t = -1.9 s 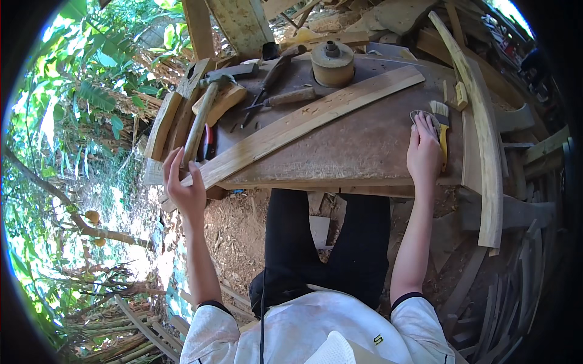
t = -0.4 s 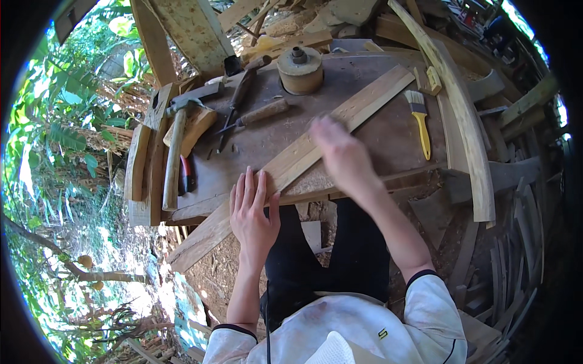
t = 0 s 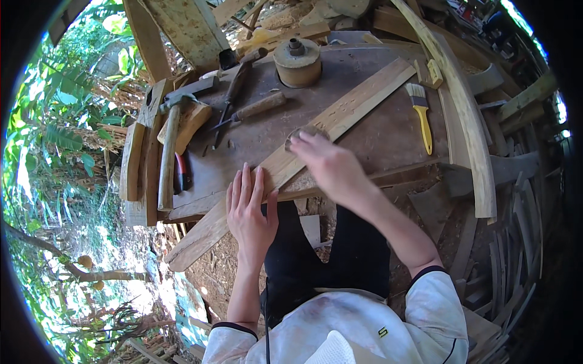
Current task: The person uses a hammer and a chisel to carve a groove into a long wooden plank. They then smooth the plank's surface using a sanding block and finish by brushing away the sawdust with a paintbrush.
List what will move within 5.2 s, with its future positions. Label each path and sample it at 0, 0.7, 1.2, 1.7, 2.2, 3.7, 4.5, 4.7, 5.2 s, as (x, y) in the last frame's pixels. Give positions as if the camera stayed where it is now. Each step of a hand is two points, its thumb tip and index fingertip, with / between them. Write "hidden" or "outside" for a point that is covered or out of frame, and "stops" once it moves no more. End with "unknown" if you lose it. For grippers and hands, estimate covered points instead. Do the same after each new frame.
long flat wooden plank: (291, 158) (291, 157) (290, 152) (293, 148) (274, 171) (281, 166) stops
round sandpaper pad: (306, 142) (333, 123) (337, 110) (337, 109) (336, 108) (305, 139) (314, 135) (329, 125) (308, 141)
left hand: (271, 191)/(260, 167) (269, 190)/(259, 167) (291, 178)/(279, 153) (324, 158)/(303, 126) (456, 359)/(486, 332) (282, 181)/(267, 161) (283, 181)/(267, 159) (284, 182)/(259, 152) (281, 184)/(257, 155)
right hand: (317, 151)/(303, 135) (317, 143)/(311, 128) (330, 118)/(329, 107) (329, 118)/(327, 107) (337, 115)/(334, 104) (310, 147)/(301, 131) (317, 141)/(310, 132) (324, 133)/(320, 119) (313, 154)/(305, 146)

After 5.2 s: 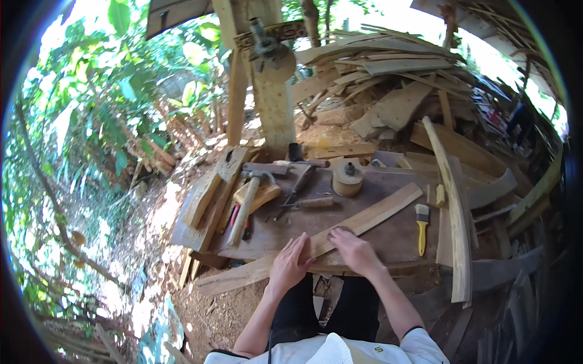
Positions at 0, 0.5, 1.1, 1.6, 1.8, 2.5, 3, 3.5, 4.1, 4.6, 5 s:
long flat wooden plank: (319, 244) (320, 244) (322, 244) (325, 240) (323, 241) (312, 244) (308, 243) (306, 242) (305, 246) (309, 246) (305, 248)
round sandpaper pad: (341, 234) (359, 222) (359, 219) (334, 233) (305, 251) (275, 260) (266, 261) (280, 254) (303, 242) (340, 225) (331, 233)
left hand: (314, 258)/(305, 234) (316, 260)/(312, 241) (313, 260)/(308, 238) (265, 281)/(253, 257) (264, 283)/(247, 260) (238, 296)/(203, 272) (235, 301)/(199, 274) (236, 300)/(217, 279) (236, 305)/(215, 289) (221, 308)/(204, 287) (243, 295)/(244, 268)
right hand: (341, 243)/(337, 237) (352, 230)/(348, 220) (352, 230)/(347, 218) (325, 242)/(320, 230) (302, 261)/(297, 249) (264, 281)/(256, 265) (257, 280)/(250, 264) (273, 268)/(266, 254) (289, 261)/(285, 247) (330, 238)/(326, 224) (332, 238)/(327, 227)

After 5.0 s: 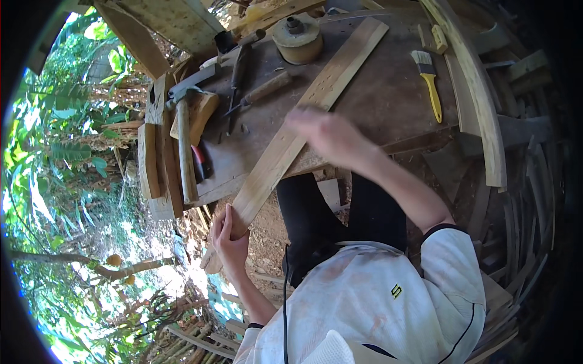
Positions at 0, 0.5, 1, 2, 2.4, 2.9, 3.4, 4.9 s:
long flat wooden plank: (286, 144) (288, 143) (271, 155) (291, 146) (290, 144) (291, 142) (287, 146) (282, 147)
round sandpaper pad: (306, 118) (352, 70) (358, 57) (329, 96) (323, 89) (357, 47) (336, 60) (308, 107)
left hand: (245, 232)/(228, 206) (239, 235)/(223, 210) (221, 243)/(206, 222) (228, 262)/(229, 254) (233, 255)/(236, 254) (232, 254)/(235, 253) (234, 254)/(236, 253) (246, 245)/(234, 234)
right hand: (309, 125)/(297, 113) (337, 84)/(330, 73) (363, 62)/(352, 51) (321, 116)/(314, 105) (317, 103)/(312, 100) (344, 64)/(337, 58) (340, 58)/(333, 54) (304, 129)/(293, 120)

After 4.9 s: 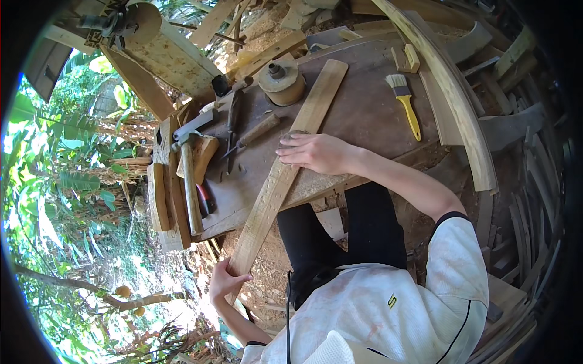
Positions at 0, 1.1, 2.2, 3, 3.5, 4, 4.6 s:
long flat wooden plank: (278, 183) (279, 192) (281, 186) (282, 184) (287, 174) (292, 154) (293, 153)
round sandpaper pad: (294, 146) (324, 113) (321, 106) (316, 122) (319, 119) (293, 151) (286, 172)
left hand: (251, 274)/(239, 265) (256, 270)/(234, 249) (257, 266)/(235, 246) (257, 265)/(235, 244) (271, 249)/(244, 229) (270, 253)/(241, 240) (269, 266)/(243, 253)
right hand: (292, 165)/(282, 158) (328, 114)/(319, 110) (316, 118)/(310, 107) (320, 125)/(310, 115) (312, 141)/(303, 128) (288, 167)/(279, 157) (284, 186)/(274, 175)

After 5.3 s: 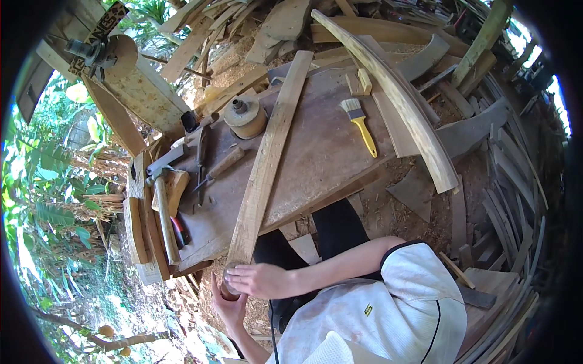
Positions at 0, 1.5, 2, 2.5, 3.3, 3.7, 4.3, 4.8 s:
long flat wooden plank: (264, 170) (259, 172) (261, 173) (259, 174) (260, 175) (261, 176) (260, 177) (264, 182)
round sandpaper pad: (237, 277) (249, 221) (263, 184) (254, 205) (250, 213) (250, 212) (260, 180) (259, 202)
left hand: (247, 289)/(216, 274) (247, 281)/(221, 266) (248, 273)/(221, 260) (249, 272)/(223, 259) (253, 264)/(227, 252) (254, 264)/(227, 251) (253, 265)/(226, 251) (249, 271)/(228, 255)
right hand: (245, 273)/(230, 266) (257, 231)/(243, 220) (263, 207)/(250, 194) (259, 210)/(246, 198) (253, 228)/(244, 216) (250, 232)/(238, 221) (257, 200)/(243, 192) (258, 210)/(247, 201)

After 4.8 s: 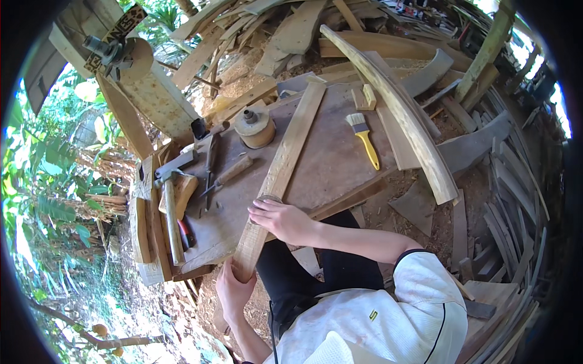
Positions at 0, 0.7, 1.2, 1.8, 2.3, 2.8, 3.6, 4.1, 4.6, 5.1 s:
long flat wooden plank: (272, 189) (267, 225) (268, 234) (268, 237) (265, 239) (267, 238) (270, 228) (269, 225) (273, 211) (271, 200)
round sandpaper pad: (267, 208) (275, 199) (310, 147) (317, 135) (303, 148) (304, 156) (284, 196) (294, 164) (301, 157) (266, 214)
left hand: (252, 275)/(232, 259) (259, 275)/(238, 255) (261, 278)/(240, 258) (267, 277)/(241, 262) (268, 278)/(239, 261) (267, 277)/(240, 261) (273, 267)/(243, 253) (270, 269)/(240, 256) stops
right hand: (265, 216)/(255, 206) (278, 200)/(269, 191) (299, 165)/(294, 156) (308, 147)/(300, 138) (306, 145)/(301, 136) (307, 154)/(301, 145) (287, 208)/(274, 197) (292, 175)/(283, 166) (289, 175)/(282, 166) (271, 220)/(258, 211)

